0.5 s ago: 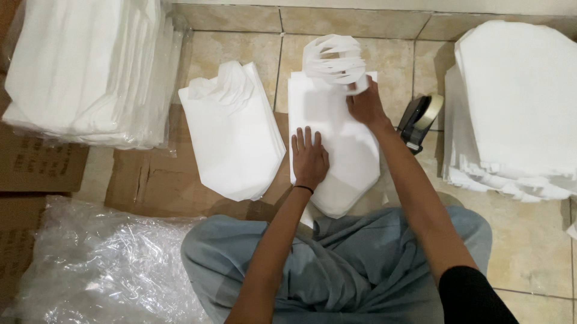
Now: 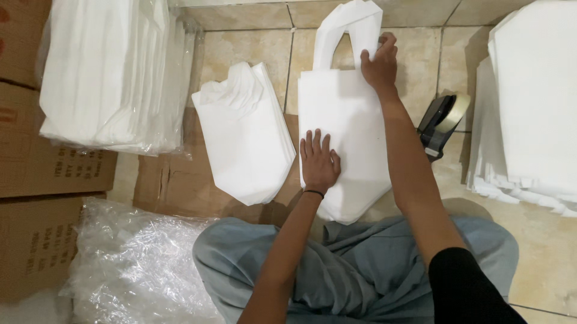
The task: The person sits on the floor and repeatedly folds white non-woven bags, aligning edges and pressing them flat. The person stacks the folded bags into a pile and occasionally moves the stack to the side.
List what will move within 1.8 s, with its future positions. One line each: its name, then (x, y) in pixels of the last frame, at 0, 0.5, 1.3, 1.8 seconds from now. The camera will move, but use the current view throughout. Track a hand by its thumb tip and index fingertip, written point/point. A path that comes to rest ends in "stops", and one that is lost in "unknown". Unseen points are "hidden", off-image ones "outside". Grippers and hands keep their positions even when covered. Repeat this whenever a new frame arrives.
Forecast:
left hand: (333, 151)/(328, 136) (331, 150)/(326, 134) (321, 85)/(317, 58) (311, 80)/(313, 66)
right hand: (367, 52)/(382, 36) (360, 53)/(364, 56) (363, 32)/(362, 47) (361, 41)/(367, 39)

